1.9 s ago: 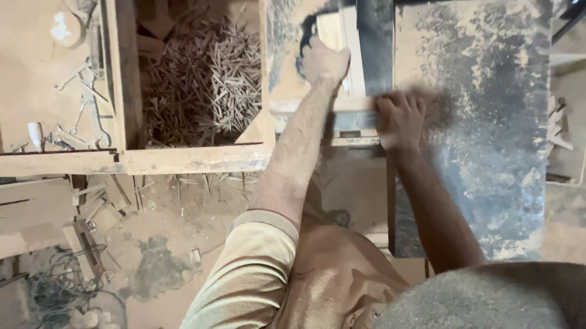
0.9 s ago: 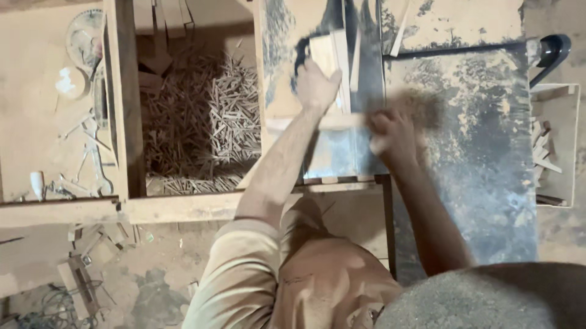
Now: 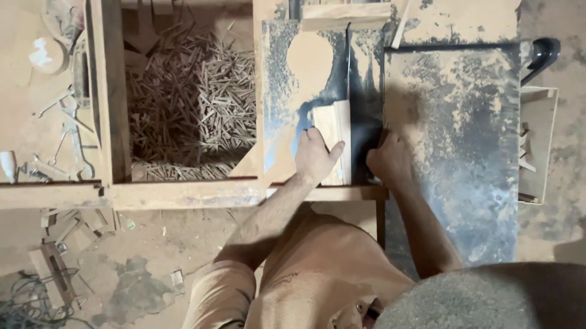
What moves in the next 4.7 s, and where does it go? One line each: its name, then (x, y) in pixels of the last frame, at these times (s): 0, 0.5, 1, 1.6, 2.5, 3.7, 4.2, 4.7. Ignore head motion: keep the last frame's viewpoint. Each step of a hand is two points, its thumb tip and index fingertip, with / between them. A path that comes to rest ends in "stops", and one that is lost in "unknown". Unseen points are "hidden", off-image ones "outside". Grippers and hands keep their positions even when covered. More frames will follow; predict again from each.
pale wooden guide block: (328, 143) (334, 150) (344, 144) (329, 146) (303, 136) (270, 108) (269, 110) (274, 114)
white wooden moulding strip: (344, 143) (351, 147) (362, 140) (349, 144) (417, 293) hidden hidden hidden
thin tapered wood offcut: (384, 137) (423, 5) hidden hidden hidden hidden hidden hidden
left hand: (342, 145)/(316, 137) (348, 153)/(324, 141) (349, 147)/(332, 143) (336, 150)/(320, 140) (314, 133)/(289, 131) (280, 110)/(257, 99) (280, 112)/(258, 97) (290, 116)/(261, 96)
right hand: (377, 151)/(390, 136) (406, 15)/(424, 1) (368, 122)/(363, 113) (346, 151)/(352, 149) (423, 281)/(420, 290) outside outside outside

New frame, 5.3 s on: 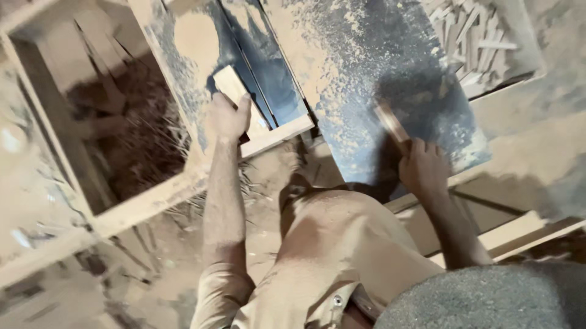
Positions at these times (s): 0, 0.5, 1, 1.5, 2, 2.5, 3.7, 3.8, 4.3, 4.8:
table saw sled with wooden fences: (231, 59) (231, 59) (231, 59) (231, 59) (231, 59) (231, 59) (214, 37) (218, 36) (225, 54) outside
pale wooden guide block: (241, 102) (247, 101) (253, 102) (257, 107) (258, 111) (259, 109) (233, 50) (232, 49) (241, 53) (249, 71)
white wooden moulding strip: (396, 131) (421, 118) (396, 114) (270, 93) (276, 102) (275, 100) (245, 38) (247, 37) (257, 45) (264, 62)
left hand: (248, 94)/(227, 101) (255, 95)/(233, 99) (260, 97)/(239, 101) (251, 98)/(233, 94) (252, 80)/(245, 66) (253, 76)/(235, 64) (244, 43)/(220, 51) (243, 41)/(218, 49) (240, 34)/(225, 44) unknown
right hand: (407, 153)/(411, 145) (411, 128)/(420, 126) (405, 122)/(406, 108) (281, 97)/(280, 92) (289, 113)/(293, 109) (290, 108)/(292, 104) (262, 59)/(268, 56) (267, 62)/(271, 61) (287, 62)/(287, 68) (266, 6)/(265, 14)

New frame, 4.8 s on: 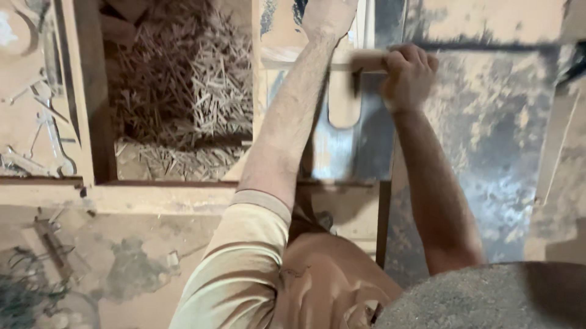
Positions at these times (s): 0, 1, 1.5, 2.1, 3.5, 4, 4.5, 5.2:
table saw sled with wooden fences: (331, 14) (329, 128) stops
pale wooden guide block: (333, 107) (333, 155) (337, 155) (339, 155) (293, 143) (288, 146) (276, 129) (264, 121)
white wooden moulding strip: (354, 107) (351, 154) (357, 154) (360, 164) (469, 265) hidden hidden hidden
right hand: (393, 59)/(386, 65) (367, 174)/(381, 165) (403, 133)/(406, 128) (336, 126)/(344, 130) (475, 272)/(477, 277) outside outside outside

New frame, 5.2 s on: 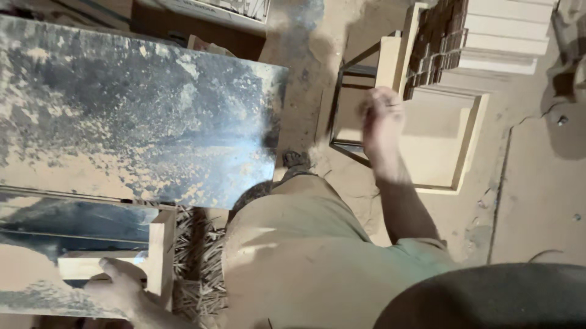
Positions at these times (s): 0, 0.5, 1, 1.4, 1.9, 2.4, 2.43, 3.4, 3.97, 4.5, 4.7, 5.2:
table saw sled with wooden fences: (64, 254) (64, 254) (64, 254) (64, 254) (64, 254) (64, 254) (64, 254) (64, 254) (64, 254) (68, 248) (36, 242) (10, 229)
pale wooden guide block: (101, 269) (100, 271) (102, 270) (114, 244) (122, 228) (125, 225) (126, 224) (124, 240) (124, 235) (129, 234) (79, 230) (50, 223)
white wooden moulding strip: hidden (449, 97) (443, 95) (301, 100) (192, 116) (164, 127) (158, 133) (132, 213) (123, 214) (125, 216) (80, 210) (50, 201)
left hand: (105, 259)/(108, 279) (102, 267)/(100, 283) (110, 264)/(113, 278) (113, 239)/(118, 254) (121, 221)/(119, 238) (125, 215)/(121, 233) (127, 215)/(122, 232) (90, 225)/(71, 224) (98, 224)/(72, 249) (129, 222)/(130, 240) (80, 219)/(83, 237) (47, 210)/(51, 230)
right hand: (376, 97)/(374, 93) (445, 83)/(438, 80) (438, 90)/(432, 90) (307, 115)/(309, 111) (208, 123)/(203, 113) (181, 133)/(171, 128) (174, 140)/(163, 135) (160, 203)/(157, 196) (145, 207)/(146, 199) (148, 211)/(151, 205) (107, 203)/(108, 197) (78, 194)/(82, 186)

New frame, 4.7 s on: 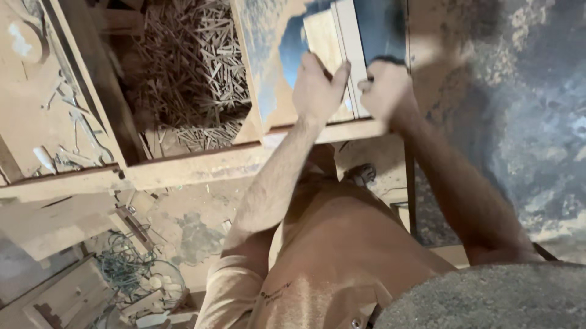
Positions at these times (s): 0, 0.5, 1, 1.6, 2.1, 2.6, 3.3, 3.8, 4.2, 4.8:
table saw sled with wooden fences: (325, 37) outside (323, 17) (327, 43) stops
pale wooden guide block: (330, 64) (325, 24) (331, 60) (338, 87) (334, 91) (324, 91) (319, 85) (333, 87) (338, 92) (338, 99)
white wooden moulding strip: (353, 58) (350, 16) (354, 52) (402, 57) (492, 109) (514, 114) (485, 141) (474, 86) (365, 77) (361, 91)
left hand: (347, 64)/(319, 67) (344, 20)/(313, 24) (349, 59)/(319, 61) (356, 86)/(323, 82) (352, 91)/(321, 89) (343, 92)/(316, 94) (334, 86)/(307, 89) (349, 90)/(322, 90) (353, 94)/(323, 89) (344, 90)/(314, 70)
right hand: (365, 83)/(372, 82) (360, 42)/(369, 41) (364, 77)/(372, 78) (419, 85)/(418, 83) (502, 116)/(498, 98) (539, 139)/(518, 122) (488, 151)/(504, 133) (476, 105)/(480, 87) (371, 74)/(373, 69) (364, 91)/(370, 89)

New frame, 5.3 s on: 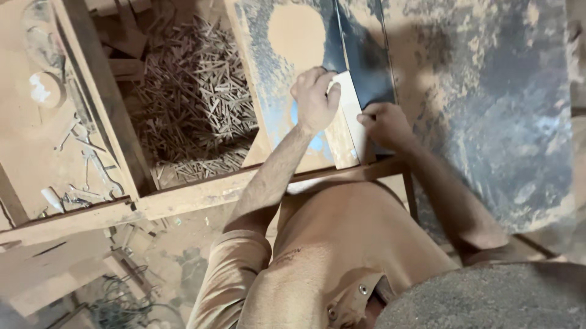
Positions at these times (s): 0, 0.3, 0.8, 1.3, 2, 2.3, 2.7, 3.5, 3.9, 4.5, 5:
table saw sled with wooden fences: (316, 78) (316, 78) (321, 77) (314, 39) (311, 27) outside outside (308, 86) stops
pale wooden guide block: (337, 125) (336, 126) (330, 119) (324, 79) (322, 54) (313, 8) outside (338, 113) (340, 112) (331, 76) (336, 88)
white wooden moulding strip: (353, 118) (353, 119) (349, 111) (343, 70) (342, 46) outside outside (356, 106) (359, 105) (333, 56) (359, 73)
thin tapered wood offcut: hidden hidden hidden hidden hidden hidden outside (386, 30) hidden hidden hidden
left hand: (335, 87)/(334, 76) (334, 88)/(332, 77) (346, 114)/(318, 116) (336, 67)/(309, 69) (334, 43)/(303, 42) outside outside (351, 104)/(324, 104) (353, 103)/(328, 103) (349, 90)/(329, 87) (352, 86)/(330, 83)
right hand: (359, 117)/(363, 117) (357, 125)/(363, 124) (354, 115)/(360, 118) (350, 82)/(358, 81) (400, 102)/(391, 97) (392, 53)/(385, 48) outside (395, 52)/(398, 44) (391, 117)/(400, 98) (338, 50)/(343, 39) (363, 100)/(366, 104)

